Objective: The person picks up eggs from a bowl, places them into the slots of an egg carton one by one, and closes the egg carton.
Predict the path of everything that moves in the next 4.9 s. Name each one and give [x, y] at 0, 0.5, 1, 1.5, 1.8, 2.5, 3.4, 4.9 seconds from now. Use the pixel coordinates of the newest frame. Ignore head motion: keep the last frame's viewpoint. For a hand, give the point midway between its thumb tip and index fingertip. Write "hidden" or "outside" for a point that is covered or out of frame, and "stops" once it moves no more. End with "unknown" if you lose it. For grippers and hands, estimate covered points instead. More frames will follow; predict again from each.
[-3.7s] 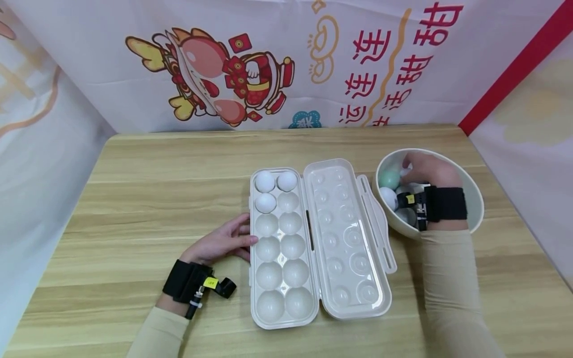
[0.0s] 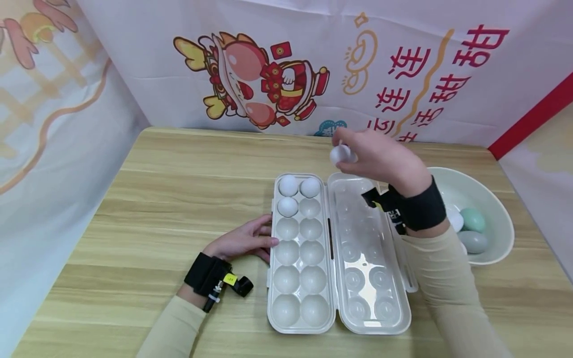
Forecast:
white egg: [341, 155] [326, 169] [313, 184] [304, 202] [304, 209] [304, 212] [316, 208] [316, 208]
right hand: [331, 159] [315, 173] [305, 187] [298, 205] [297, 212] [297, 211] [314, 191] [391, 176]

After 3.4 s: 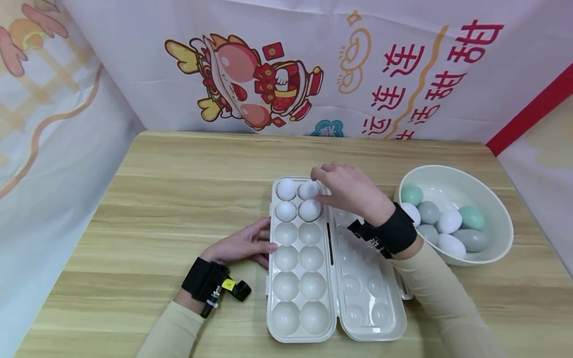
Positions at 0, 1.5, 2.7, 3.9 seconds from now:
right hand: [309, 192] [387, 176] [403, 189] [406, 192]

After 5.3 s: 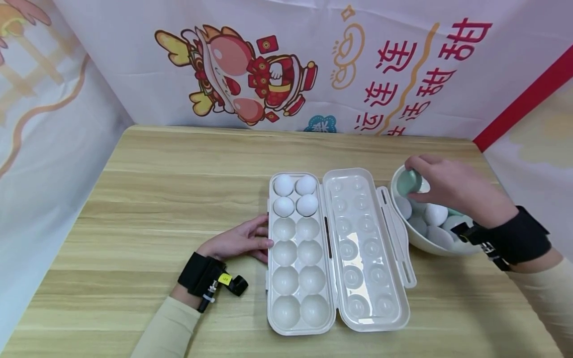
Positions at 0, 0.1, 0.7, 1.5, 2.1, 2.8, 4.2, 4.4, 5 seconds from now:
mint green egg: [409, 182] [407, 182] [379, 185] [347, 191] [321, 201] [287, 224] stops
right hand: [402, 189] [400, 189] [372, 191] [340, 194] [315, 204] [284, 223] [291, 223] [303, 214] [332, 200]

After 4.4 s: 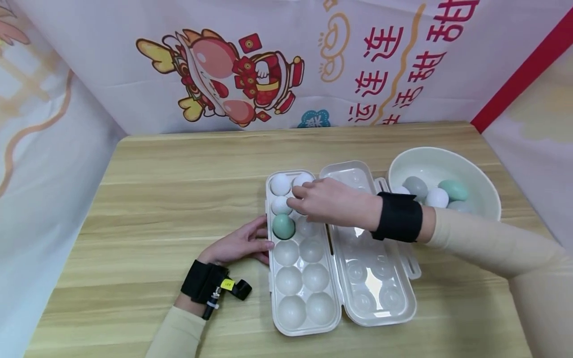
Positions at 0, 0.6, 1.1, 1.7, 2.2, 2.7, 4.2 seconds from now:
right hand: [299, 213] [326, 196] [354, 188] [380, 178] [393, 185] [390, 199] [397, 202]

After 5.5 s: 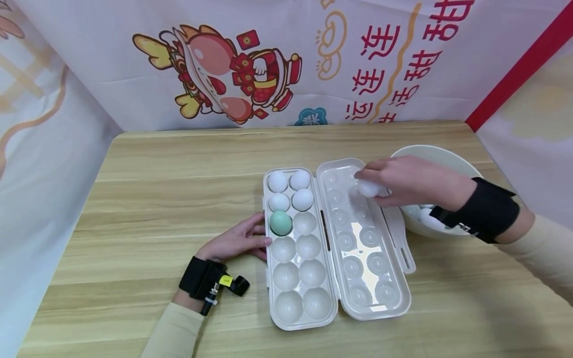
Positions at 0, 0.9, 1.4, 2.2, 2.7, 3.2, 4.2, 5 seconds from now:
white egg: [370, 187] [327, 206] [308, 215] [301, 222] stops
right hand: [361, 193] [321, 208] [305, 217] [297, 222] [299, 220] [304, 213] [328, 197] [356, 174]

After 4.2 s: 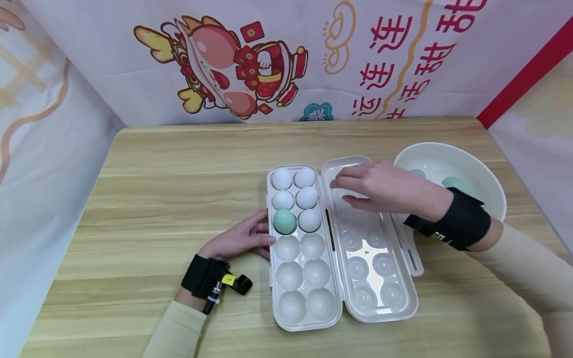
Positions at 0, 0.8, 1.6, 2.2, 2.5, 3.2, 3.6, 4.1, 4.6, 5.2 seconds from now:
gray egg: [416, 175] [416, 175] [416, 175] [411, 180] [409, 177] [407, 175] [408, 176] [410, 175] [410, 171] [401, 169]
right hand: [334, 197] [364, 173] [394, 175] [402, 182] [401, 180] [400, 179] [396, 180] [396, 181] [397, 177] [389, 177]

